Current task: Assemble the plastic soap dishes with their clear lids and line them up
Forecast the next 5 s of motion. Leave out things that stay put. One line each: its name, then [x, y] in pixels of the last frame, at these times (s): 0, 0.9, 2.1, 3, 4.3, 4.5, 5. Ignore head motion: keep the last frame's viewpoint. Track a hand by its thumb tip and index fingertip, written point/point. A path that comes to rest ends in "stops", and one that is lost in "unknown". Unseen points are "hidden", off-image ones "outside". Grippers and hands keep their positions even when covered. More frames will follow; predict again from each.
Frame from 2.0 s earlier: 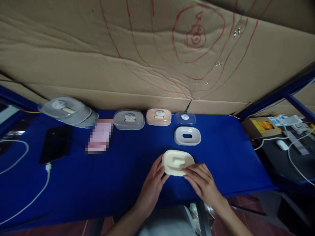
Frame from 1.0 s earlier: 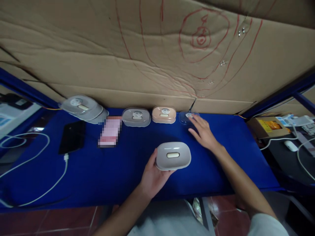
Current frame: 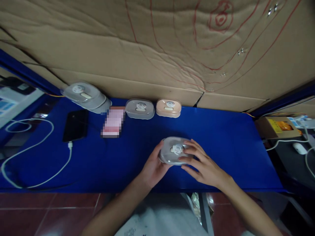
cream soap dish base: [174, 155] hidden [196, 116] stops
light gray slotted soap tray: [174, 152] [197, 114] stops
clear lid with sticker: [176, 149] [197, 112] stops
cream soap dish base: [141, 110] [142, 112] [147, 145] [132, 170] [130, 168] [133, 164] [129, 164]
gray slotted soap tray: [140, 110] [142, 112] [146, 146] [141, 135] [91, 161] [106, 159] [127, 155]
clear lid with sticker: [140, 107] [141, 108] [140, 114] stops
left hand: [163, 140]/[173, 140] [146, 118]/[144, 97] [137, 129]/[136, 112] [132, 177]/[122, 154] [68, 169]/[76, 155] [82, 163]/[91, 151] [128, 178]/[107, 153]
right hand: [185, 168]/[178, 162] [189, 130]/[187, 119] [156, 156]/[151, 154] [146, 145]/[143, 131] [139, 180]/[134, 172] [140, 177]/[135, 169] [148, 159]/[142, 158]

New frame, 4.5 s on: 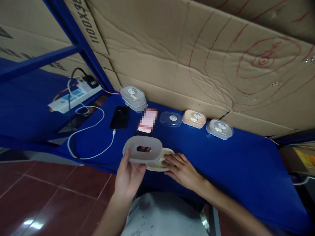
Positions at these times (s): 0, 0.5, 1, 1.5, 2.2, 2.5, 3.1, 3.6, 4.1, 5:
cream soap dish base: [160, 160] [161, 159] [162, 161] [162, 152] [165, 143] [161, 144] [168, 145] [171, 149] [171, 122] [170, 114]
gray slotted soap tray: [143, 149] [158, 151] [165, 148] [162, 148] [165, 143] [160, 144] [167, 145] [170, 149] [171, 120] [170, 114]
clear lid with sticker: [171, 119] [171, 119] [171, 119] [171, 119] [169, 118] [168, 123] [171, 143] [173, 148] [173, 118] [172, 111]
left hand: [129, 147]/[134, 140] [158, 171]/[143, 145] [161, 171]/[153, 144] [146, 144]/[155, 138] [153, 145]/[157, 138] [146, 144]/[152, 138] [154, 144]/[164, 139] [159, 147]/[166, 142] [163, 155]/[168, 151] [176, 125]/[178, 114]
right hand: [165, 174]/[162, 165] [179, 158]/[174, 156] [168, 166]/[166, 150] [167, 167]/[163, 151] [167, 125]/[166, 116] [168, 132]/[166, 120] [176, 160]/[171, 144] [175, 163]/[173, 148] [175, 129]/[174, 115] [189, 131]/[192, 114]

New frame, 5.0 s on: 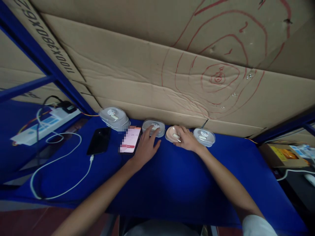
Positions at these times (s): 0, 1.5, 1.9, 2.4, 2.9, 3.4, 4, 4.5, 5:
cream soap dish base: [203, 138] [203, 138] [203, 138] [203, 138] [203, 138] [203, 138] [203, 138] [204, 141] [173, 177]
light gray slotted soap tray: [204, 138] [204, 138] [204, 138] [204, 138] [204, 138] [204, 138] [204, 138] [204, 139] [173, 177]
clear lid with sticker: [204, 135] [204, 135] [204, 135] [204, 135] [204, 135] [204, 135] [204, 135] [204, 137] [194, 147]
cream soap dish base: [176, 136] [173, 189] [163, 182] [163, 177] [160, 176] [165, 173] [173, 148] [178, 133] [178, 133]
peach slotted soap tray: [175, 135] [178, 153] [180, 151] [162, 176] [159, 176] [164, 173] [173, 147] [178, 132] [178, 132]
clear lid with sticker: [176, 132] [180, 135] [180, 135] [180, 135] [179, 135] [167, 169] [175, 145] [179, 129] [179, 129]
left hand: [159, 140]/[160, 129] [168, 205]/[170, 172] [164, 197]/[150, 163] [149, 182]/[151, 158] [140, 166]/[158, 158] [152, 164]/[159, 154] [160, 164]/[158, 154] [170, 173]/[172, 170] [163, 174]/[171, 165]
right hand: [175, 144]/[175, 127] [181, 165]/[177, 154] [185, 165]/[181, 157] [168, 199]/[161, 184] [174, 144]/[175, 134] [168, 180]/[168, 159] [173, 157]/[171, 142] [199, 146]/[200, 132] [193, 155]/[194, 141]

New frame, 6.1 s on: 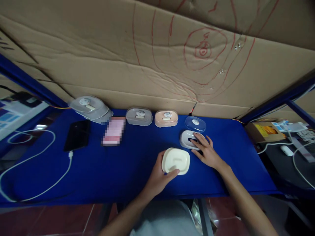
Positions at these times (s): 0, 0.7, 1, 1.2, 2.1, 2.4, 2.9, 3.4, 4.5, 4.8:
cream soap dish base: [176, 161] [190, 168] [169, 168] [164, 166] [164, 159] [165, 157] [168, 152] [189, 125] stops
light gray slotted soap tray: [191, 140] [194, 138] [194, 138] [192, 139] [164, 160] [165, 158] [168, 152] [190, 124] stops
clear lid with sticker: [195, 123] [195, 123] [195, 123] [195, 123] [187, 128] [166, 154] [169, 148] [190, 122] stops
cream soap dish base: [139, 117] [139, 117] [139, 117] [139, 117] [139, 117] [139, 117] [139, 117] [140, 118] [144, 158] [142, 174]
gray slotted soap tray: [139, 117] [139, 117] [139, 117] [139, 117] [139, 117] [139, 117] [139, 117] [140, 119] [141, 158] [132, 165]
clear lid with sticker: [139, 115] [139, 115] [139, 115] [139, 115] [139, 115] [139, 115] [139, 115] [141, 116] [137, 125] [137, 125]
left hand: [179, 169]/[171, 152] [174, 169]/[173, 154] [152, 155]/[166, 149] [150, 155]/[161, 150] [153, 152]/[159, 146] [151, 147]/[162, 143] [152, 148]/[160, 145] [145, 126]/[143, 112] [137, 166]/[133, 140] [140, 180]/[123, 151]
right hand: [194, 150]/[190, 140] [187, 184]/[189, 160] [179, 176]/[179, 149] [192, 149]/[190, 137] [193, 136]/[190, 127] [174, 170]/[168, 157] [178, 164]/[173, 150] [189, 134]/[187, 122] [150, 169]/[144, 162] [143, 168]/[140, 165]

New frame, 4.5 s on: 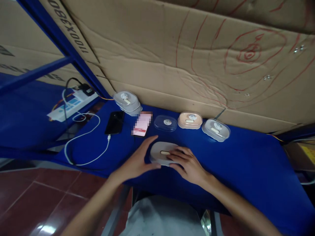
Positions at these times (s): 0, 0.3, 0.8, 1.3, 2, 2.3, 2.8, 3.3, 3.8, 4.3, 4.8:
cream soap dish base: [165, 153] [161, 168] [155, 166] [146, 163] [147, 159] [146, 154] [150, 158] [155, 154] [156, 154] [158, 155] [160, 163]
gray slotted soap tray: [164, 153] [158, 157] [160, 136] [158, 136] [151, 142] [144, 154] [148, 159] [153, 154] [153, 154] [155, 155] [156, 164]
clear lid with sticker: [165, 123] [165, 123] [165, 123] [165, 123] [165, 123] [165, 123] [162, 132] [156, 153] [158, 152] [159, 154] [163, 163]
left hand: [160, 160]/[159, 135] [160, 174]/[149, 143] [149, 177]/[151, 173] [141, 174]/[132, 151] [129, 155]/[142, 146] [136, 151]/[146, 143] [140, 155]/[146, 148] [145, 155]/[158, 148] [147, 154]/[159, 147] [140, 156]/[161, 145] [139, 176]/[172, 156]
right hand: [171, 165]/[166, 157] [166, 163]/[163, 159] [165, 146]/[162, 141] [151, 179]/[138, 175] [157, 156]/[153, 147] [151, 167]/[146, 158] [163, 142]/[162, 129] [160, 171]/[156, 151] [160, 171]/[158, 151] [164, 172]/[161, 152] [166, 187]/[166, 165]

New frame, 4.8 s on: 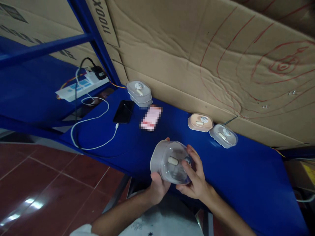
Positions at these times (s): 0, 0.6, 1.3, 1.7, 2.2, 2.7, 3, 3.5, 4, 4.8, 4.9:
cream soap dish base: [171, 161] [171, 136] [175, 117] stops
gray slotted soap tray: [168, 161] [171, 135] [175, 117] stops
clear lid with sticker: [177, 162] [172, 134] [176, 114] stops
cream soap dish base: [200, 123] [200, 123] [198, 135] [194, 147] [189, 153] [187, 163] [186, 172] [186, 169] [189, 170] stops
peach slotted soap tray: [200, 123] [200, 123] [198, 134] [193, 147] [187, 152] [187, 159] [190, 158] [191, 144] stops
clear lid with sticker: [201, 120] [201, 120] [199, 132] [198, 135] [199, 126] stops
left hand: [152, 171]/[183, 156] [161, 147]/[164, 141] [172, 133]/[172, 126] [186, 159]/[185, 143] [182, 163]/[180, 157] [184, 171]/[172, 141] [178, 174]/[175, 149] [185, 185]/[184, 183] [187, 181]/[191, 176] [182, 181]/[186, 158] [182, 163]/[186, 149]
right hand: [176, 186]/[183, 165] [172, 145]/[171, 132] [193, 144]/[194, 127] [191, 143]/[194, 127] [190, 153]/[191, 136] [187, 175]/[185, 159] [193, 166]/[191, 152] [193, 155]/[192, 144] [215, 146]/[216, 135] [199, 147]/[195, 136] [200, 135]/[197, 126]

